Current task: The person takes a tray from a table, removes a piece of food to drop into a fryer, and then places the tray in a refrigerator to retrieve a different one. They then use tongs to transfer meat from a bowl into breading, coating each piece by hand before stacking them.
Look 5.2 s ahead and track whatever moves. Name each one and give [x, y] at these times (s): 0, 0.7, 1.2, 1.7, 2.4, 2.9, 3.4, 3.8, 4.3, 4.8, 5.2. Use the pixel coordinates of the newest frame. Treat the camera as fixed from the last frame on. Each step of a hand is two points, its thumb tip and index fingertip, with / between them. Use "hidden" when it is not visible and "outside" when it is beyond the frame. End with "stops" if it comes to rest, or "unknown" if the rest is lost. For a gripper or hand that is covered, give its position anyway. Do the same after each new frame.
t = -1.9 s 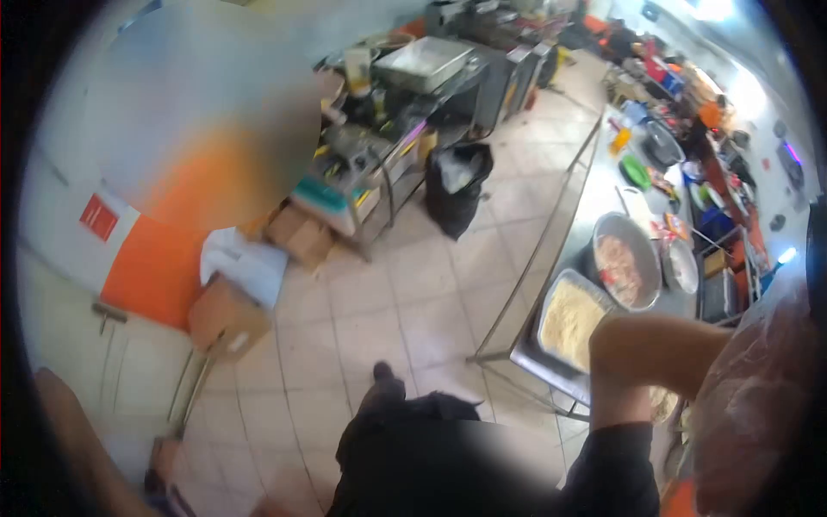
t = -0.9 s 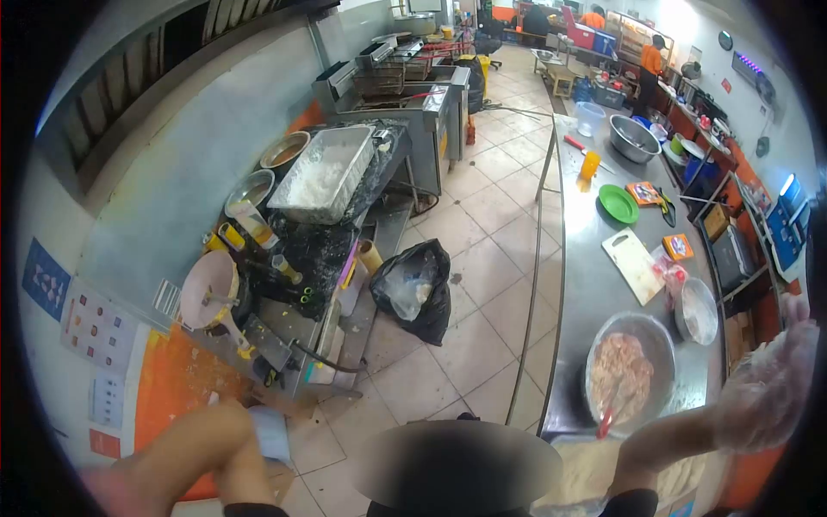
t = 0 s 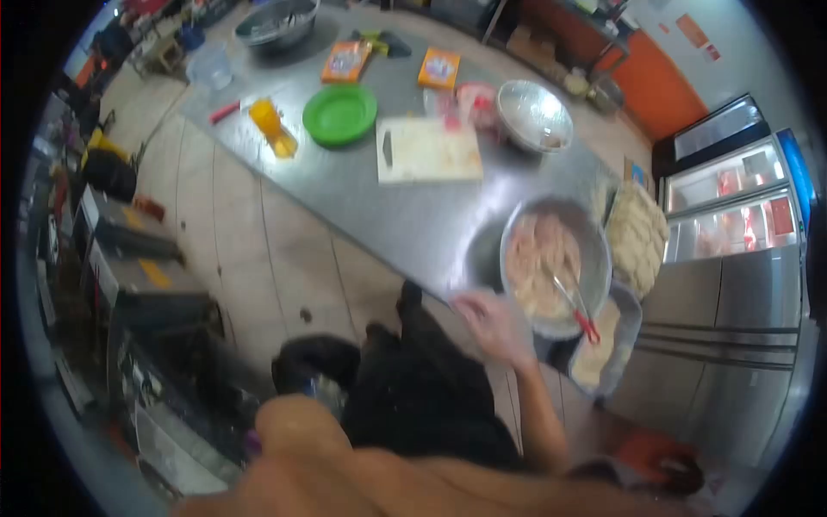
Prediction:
red-handled metal tongs: [575, 306] [565, 286] [576, 285] [584, 283] [566, 255] [586, 274] [559, 303] [552, 280] [622, 317] [623, 343] [558, 288]
chicken piece: hidden hidden hidden hidden hidden hidden hidden [515, 249] [588, 290] [597, 326] [597, 326]
left hand: outside [431, 314]/[439, 304] [401, 436]/[405, 424] outside [671, 488]/[665, 483] [643, 459]/[627, 453] [576, 391]/[549, 390] [466, 191]/[515, 224] [454, 230]/[459, 229] [503, 278]/[506, 268] [527, 353]/[510, 350]
right hand: [465, 305]/[461, 298] [582, 303]/[596, 299] [587, 310]/[592, 313] [603, 305]/[611, 304] [591, 273]/[591, 275] [612, 297]/[614, 293] [584, 324]/[591, 314] [569, 305]/[575, 304] [643, 349]/[643, 340] [638, 376]/[648, 368] [583, 321]/[593, 313]

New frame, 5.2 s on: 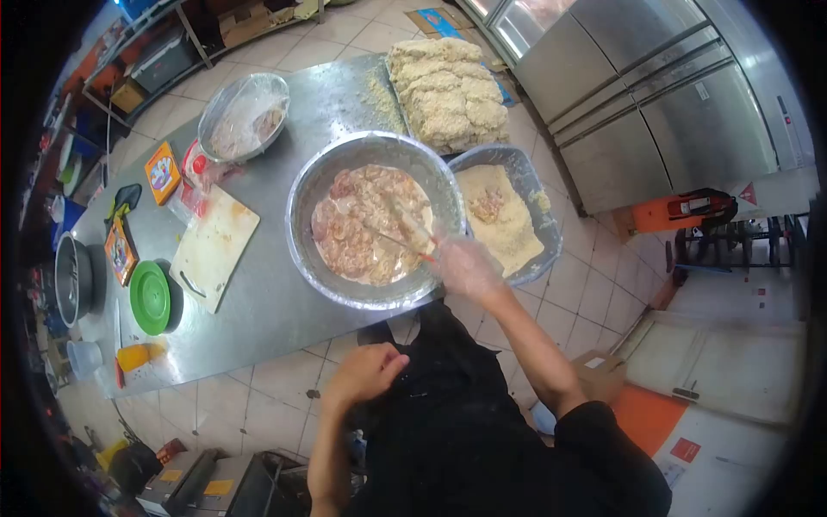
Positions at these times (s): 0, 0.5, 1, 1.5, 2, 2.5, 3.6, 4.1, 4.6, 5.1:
red-handled metal tongs: [401, 234] [415, 245] stops
chicken piece: [487, 206] [487, 206] [489, 209] [491, 212] [492, 215] hidden [477, 212] [480, 186] [460, 158] [426, 57]
left hand: [404, 355]/[394, 357] [500, 277]/[465, 271] [497, 267]/[466, 267] stops
right hand: [442, 254]/[448, 231] [514, 226]/[514, 233] [507, 211]/[503, 216] [481, 216]/[489, 213] [484, 207]/[488, 203] [499, 204]/[493, 194] [478, 194]/[484, 198] [507, 185]/[496, 169] [489, 133]/[480, 121] [464, 56]/[465, 50]

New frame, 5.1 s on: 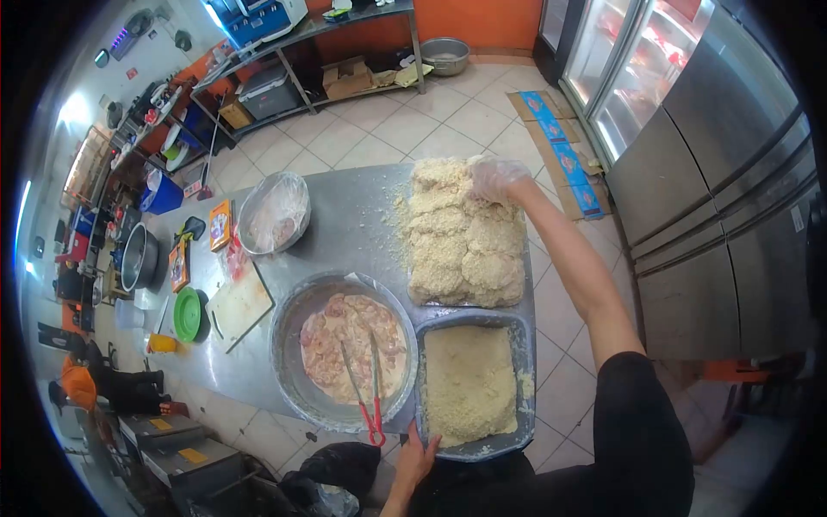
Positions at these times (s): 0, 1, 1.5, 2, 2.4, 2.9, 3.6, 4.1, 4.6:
red-handled metal tongs: [364, 386] [364, 386] [360, 353] [353, 330] [336, 320] [342, 342] [505, 376] [395, 368] [383, 364]
chicken piece: [460, 176] [439, 165] stops
chicken piece: hidden hidden hidden [320, 331] [300, 329] [309, 365] [449, 364] [461, 366] [469, 367]
right hand: [472, 193]/[481, 182] [347, 396]/[360, 379] [374, 373]/[376, 361] [368, 348]/[372, 338] [345, 335]/[350, 327] [362, 354]/[352, 339] [541, 407]/[531, 384] [423, 394]/[429, 378] [485, 387]/[493, 388]

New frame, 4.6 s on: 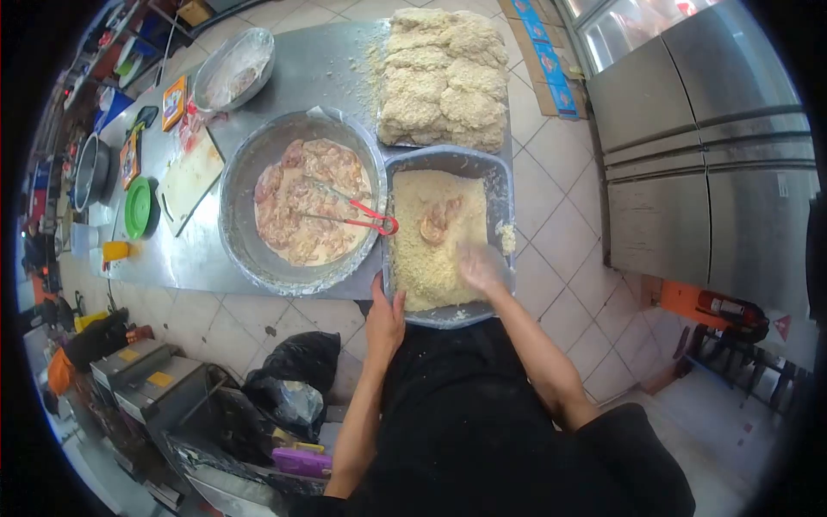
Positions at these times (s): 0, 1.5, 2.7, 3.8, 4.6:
chicken piece: [441, 220] [448, 236] [430, 210] [431, 191] [413, 26]
right hand: [459, 242]/[467, 247] [432, 247]/[444, 227] [413, 192]/[432, 194] [432, 180]/[424, 176] [398, 27]/[423, 21]

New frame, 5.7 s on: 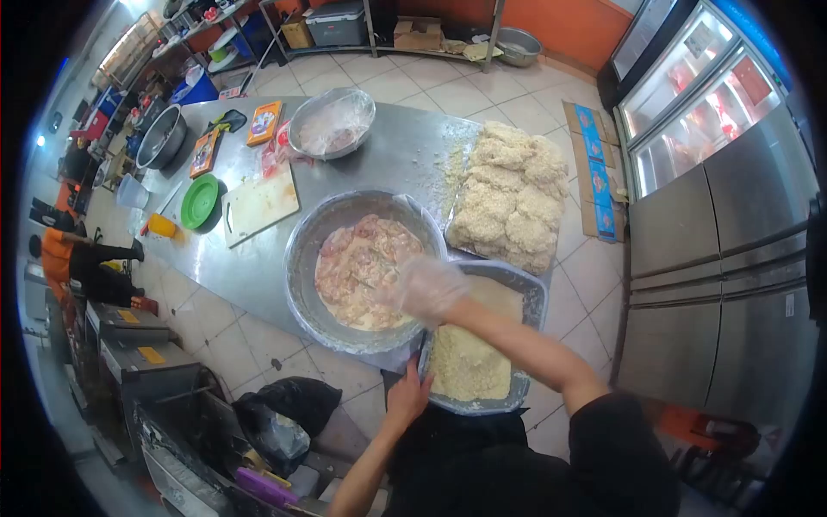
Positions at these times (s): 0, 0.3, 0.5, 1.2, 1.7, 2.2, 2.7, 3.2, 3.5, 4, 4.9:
red-handled metal tongs: [382, 279] [392, 276] [381, 274] [379, 265] [410, 256] [416, 276] [523, 292] [480, 317] [415, 295] [395, 290] [395, 290]
chicken piece: hidden hidden hidden hidden [387, 266] [388, 277] [483, 269] [490, 314] [490, 314] [490, 314] [484, 317]
right hand: [404, 269]/[410, 258] [406, 280]/[411, 276] [404, 278]/[409, 277] [408, 268]/[413, 261] [443, 260]/[447, 257] [448, 275]/[448, 268] [581, 308]/[577, 288] [522, 348]/[518, 321] [469, 315]/[473, 306] [494, 348]/[483, 356] [471, 306]/[479, 309]

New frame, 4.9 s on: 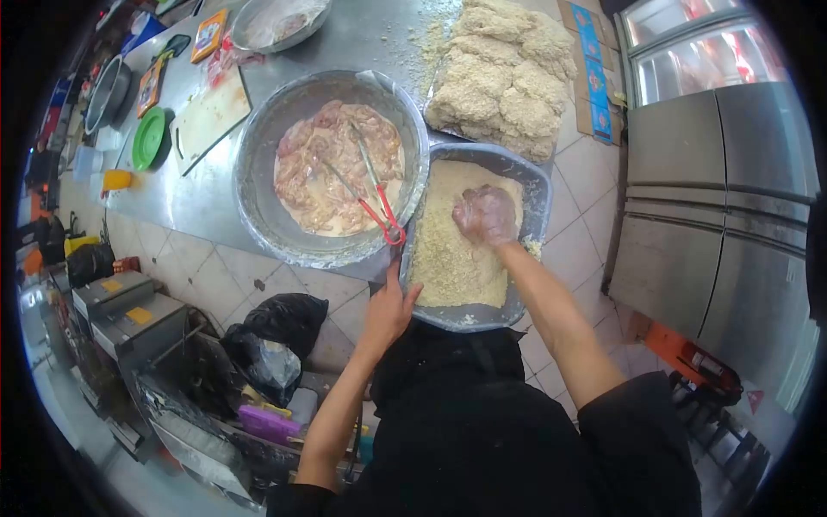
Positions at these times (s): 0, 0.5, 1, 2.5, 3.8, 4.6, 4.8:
red-handled metal tongs: [367, 186] [367, 186] [367, 186] [367, 186] [367, 186] [345, 166] [347, 148]
chicken piece: [476, 213] [475, 239] [470, 215] [468, 213] [546, 35] stops
right hand: [459, 200]/[470, 203] [469, 255]/[484, 225] [479, 229]/[485, 204] [467, 212]/[473, 213] [532, 69]/[547, 52] [344, 192]/[365, 186] [368, 158]/[376, 155]

